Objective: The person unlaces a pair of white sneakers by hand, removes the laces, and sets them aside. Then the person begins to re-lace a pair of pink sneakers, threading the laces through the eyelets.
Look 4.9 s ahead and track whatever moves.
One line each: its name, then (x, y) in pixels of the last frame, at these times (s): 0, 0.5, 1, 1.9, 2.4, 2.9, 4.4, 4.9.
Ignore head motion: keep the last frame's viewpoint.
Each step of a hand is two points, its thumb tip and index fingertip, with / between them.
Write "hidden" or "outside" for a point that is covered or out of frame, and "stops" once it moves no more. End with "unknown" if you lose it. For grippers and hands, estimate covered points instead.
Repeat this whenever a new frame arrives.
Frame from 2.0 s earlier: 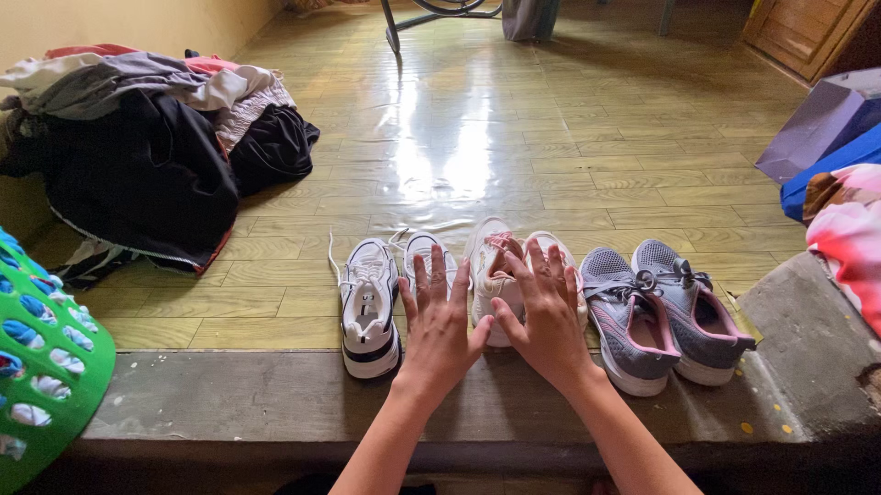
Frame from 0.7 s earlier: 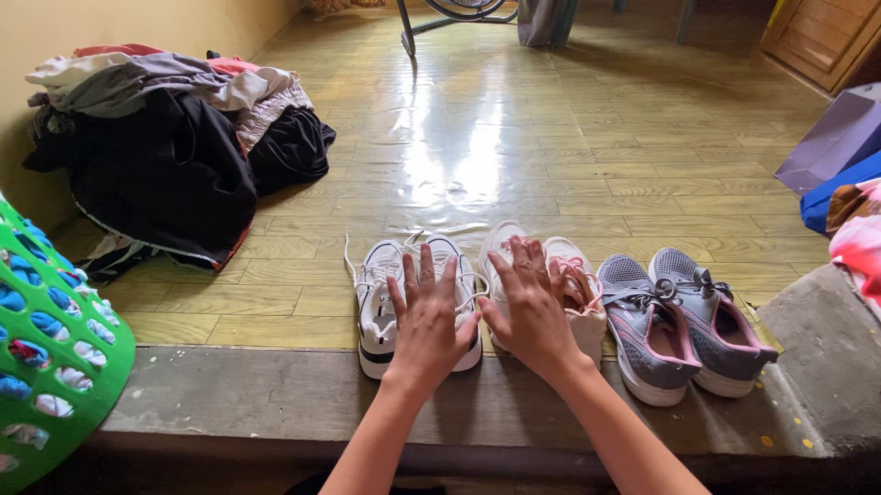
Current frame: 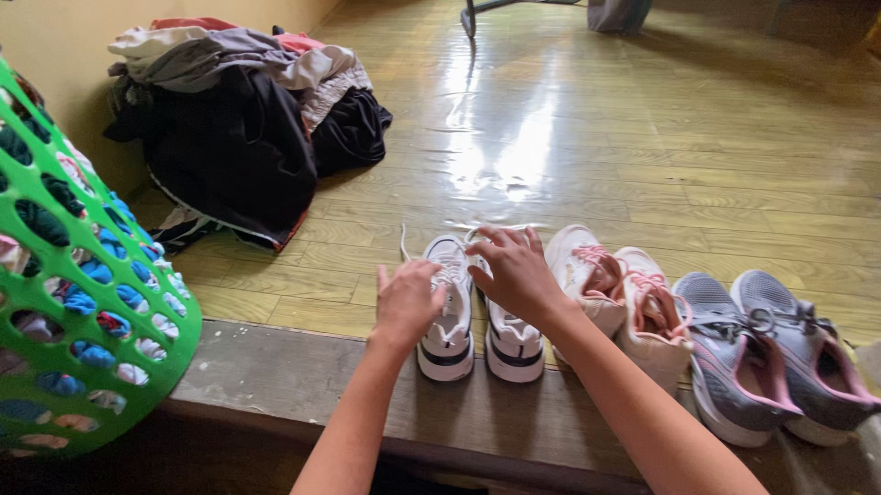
white sneaker with navy trim: (446, 308) (446, 308) (446, 308) (461, 339) (465, 343) stops
white shoelace: (446, 272) (448, 281) (447, 281) (459, 302) (459, 311) (468, 309) (460, 308) (468, 307)
left hand: (446, 288)/(442, 267) (453, 293)/(449, 293) (421, 268)/(417, 256) (453, 310)/(446, 310) (445, 293)/(446, 287) (467, 326)/(467, 324) (448, 327)/(450, 325) (444, 328)/(447, 327)
right hand: (470, 272)/(470, 252) (450, 295)/(459, 287) (465, 289)/(468, 277) (480, 318)/(491, 291) (482, 327)/(482, 295) (480, 333)/(480, 298) (484, 302)/(481, 288) (514, 274)/(522, 259)

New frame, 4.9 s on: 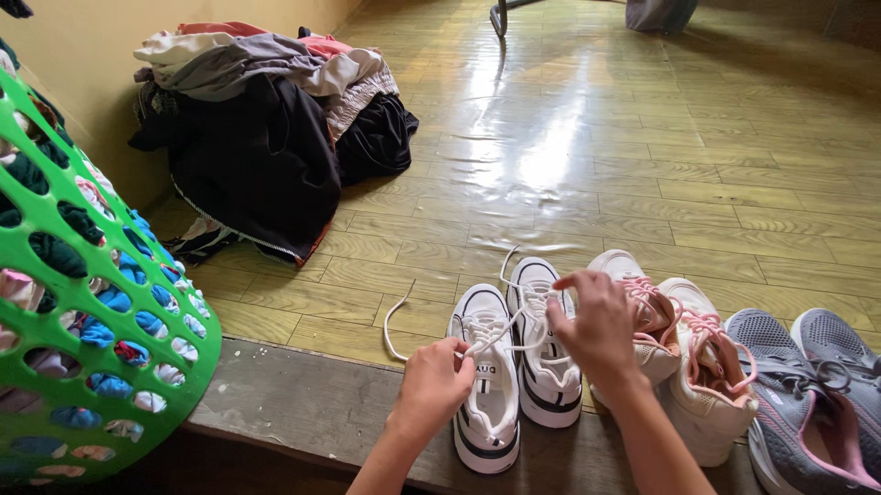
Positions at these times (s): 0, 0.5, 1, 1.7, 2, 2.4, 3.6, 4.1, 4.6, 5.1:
white shoelace: (493, 334) (490, 331) (496, 336) (491, 328) (491, 328) (482, 335) (474, 334) (484, 334) (474, 333) (476, 333)
left hand: (467, 361)/(470, 358) (467, 359)/(470, 351) (472, 359)/(471, 354) (493, 356)/(492, 347) (491, 345)/(482, 346) (476, 343)/(474, 312) (452, 296)/(446, 295) (485, 375)/(465, 346) (466, 354)/(470, 349) (463, 354)/(472, 352)
right hand: (546, 304)/(556, 287) (521, 310)/(527, 309) (573, 285)/(599, 264) (502, 373)/(513, 323) (513, 357)/(525, 327) (506, 361)/(521, 326) (510, 362)/(521, 329) (505, 363)/(515, 332) (483, 354)/(487, 349) (481, 352)/(481, 328)

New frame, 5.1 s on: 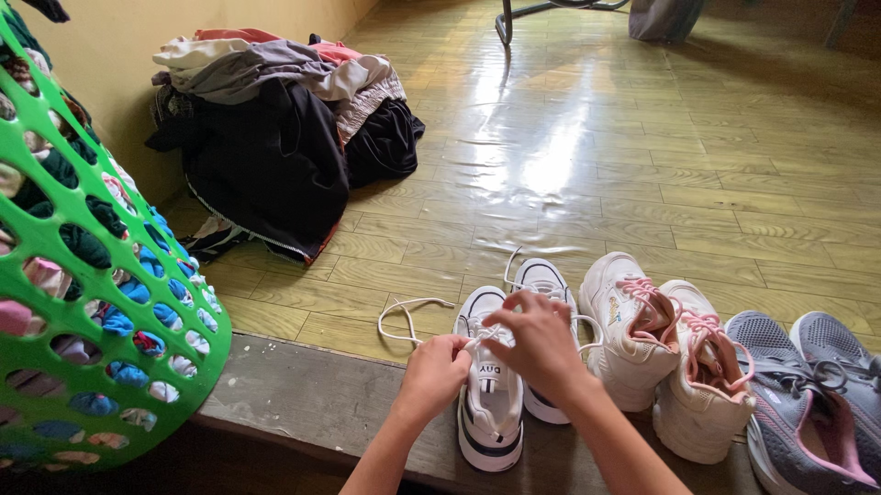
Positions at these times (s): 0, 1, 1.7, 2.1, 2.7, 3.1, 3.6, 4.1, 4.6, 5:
white shoelace: (480, 330) (488, 325) (494, 327) (496, 325) (498, 328) (463, 324) (483, 331) (456, 333) (483, 331) (485, 330)
left hand: (467, 350)/(476, 349) (465, 348)/(471, 349) (500, 343)/(500, 336) (492, 337)/(486, 335) (502, 347)/(495, 338) (413, 290)/(408, 299) (489, 320)/(477, 316) (434, 315)/(410, 303) (474, 346)/(477, 336) (467, 348)/(479, 341)
right hand: (485, 348)/(485, 324) (520, 311)/(523, 303) (517, 349)/(529, 319) (515, 351)/(529, 321) (517, 354)/(529, 323) (516, 356)/(531, 325) (514, 355)/(531, 324) (516, 355)/(530, 325) (497, 351)/(500, 329) (523, 311)/(535, 313)

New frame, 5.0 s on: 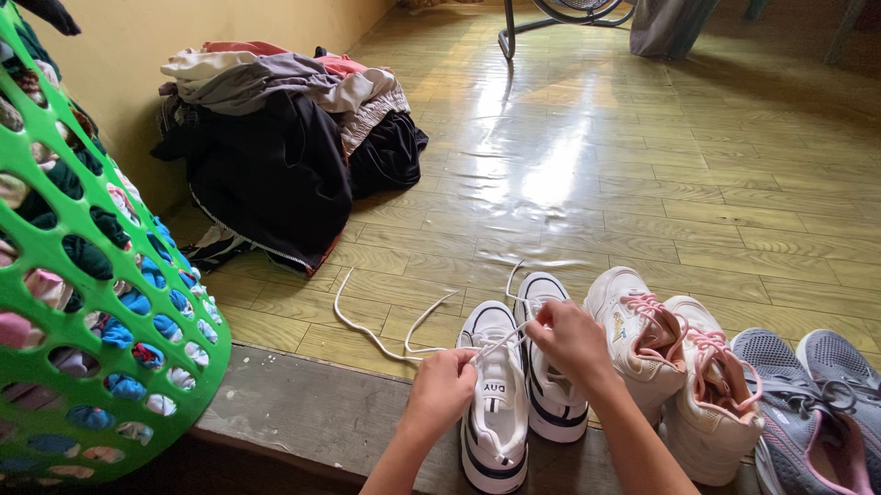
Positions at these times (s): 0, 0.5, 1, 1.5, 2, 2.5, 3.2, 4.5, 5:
white shoelace: (487, 346) (485, 343) (476, 346) (507, 343) (504, 344) (486, 337) (467, 337) (450, 343) (461, 343)
left hand: (469, 365)/(481, 358) (466, 363)/(473, 354) (466, 364)/(475, 357) (475, 364)/(477, 353) (502, 354)/(497, 350) (473, 319)/(465, 310) (441, 312)/(439, 293) (502, 388)/(480, 366) (469, 361)/(476, 355)
right hand: (526, 327)/(538, 330) (532, 305)/(542, 307) (490, 358)/(492, 347) (598, 276)/(626, 274) (523, 360)/(531, 332) (517, 364)/(532, 331) (521, 365)/(533, 333) (510, 364)/(520, 339) (488, 359)/(493, 346)

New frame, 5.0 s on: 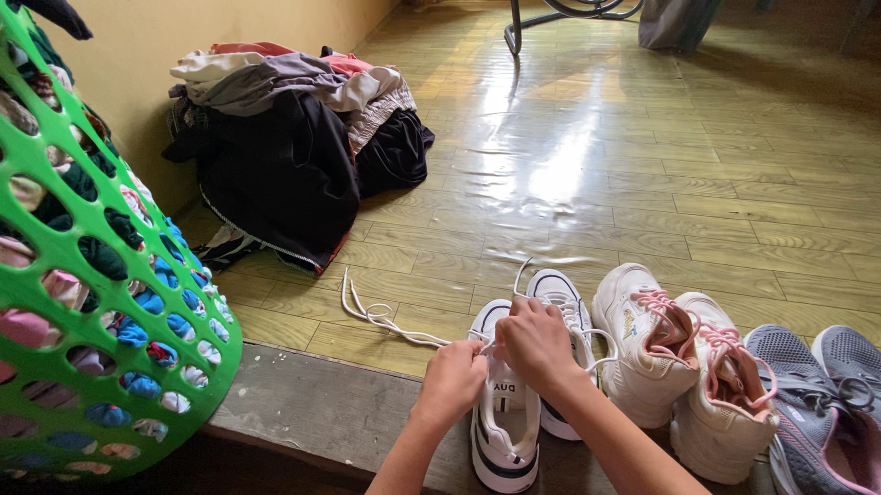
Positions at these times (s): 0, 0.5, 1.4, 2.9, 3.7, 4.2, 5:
white shoelace: (468, 340) (481, 337) (472, 340) (478, 330) (478, 324) (488, 332) (452, 329)
left hand: (476, 358)/(484, 351) (479, 353)/(487, 350) (480, 356)/(486, 346) (504, 334)/(502, 334) (505, 319)/(499, 314) (503, 337)/(509, 327) (503, 334)/(502, 337)
right hand: (495, 356)/(501, 342) (526, 319)/(536, 304) (498, 346)/(498, 340) (523, 358)/(529, 346) (522, 356)/(528, 348) (523, 364)/(532, 364) (525, 365)/(532, 367)

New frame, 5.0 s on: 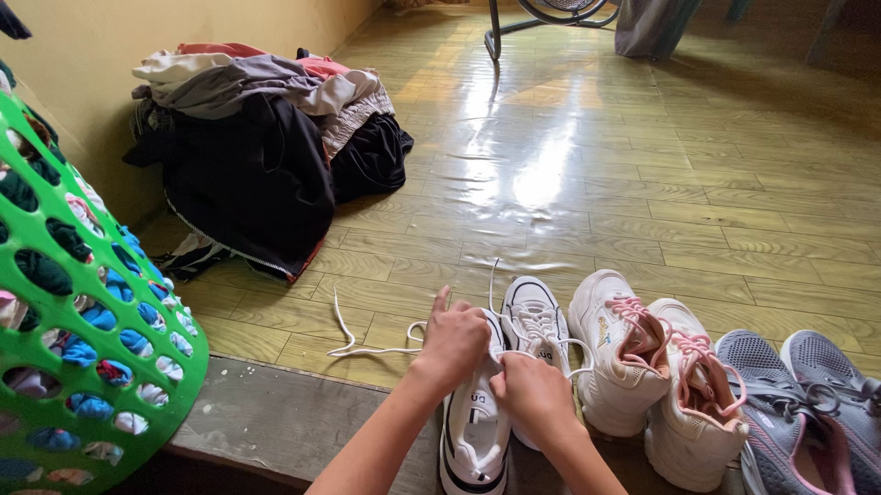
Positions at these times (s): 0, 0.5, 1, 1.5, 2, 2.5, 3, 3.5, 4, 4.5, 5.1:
white shoelace: (427, 340) (403, 331) (393, 344) (436, 339) (509, 281) (477, 328) (536, 242) (481, 277) (355, 178) (388, 276) (499, 192)
left hand: (478, 344)/(478, 346) (376, 245)/(371, 252) (484, 376)/(457, 374) (456, 363)/(458, 367) (455, 364)/(459, 363) (452, 363)/(456, 365) (449, 370)/(452, 374) (526, 377)/(475, 249) (335, 174)/(335, 188) (398, 278)/(395, 297) (499, 201)/(500, 212)
right hand: (500, 375)/(507, 376) (501, 376)/(509, 380) (493, 358)/(503, 362) (472, 323)/(477, 326) (523, 265)/(518, 262) (477, 328)/(486, 331) (569, 227)/(567, 227) (489, 312)/(479, 299) (460, 276)/(456, 243) (435, 350)/(435, 326) (486, 360)/(506, 289)

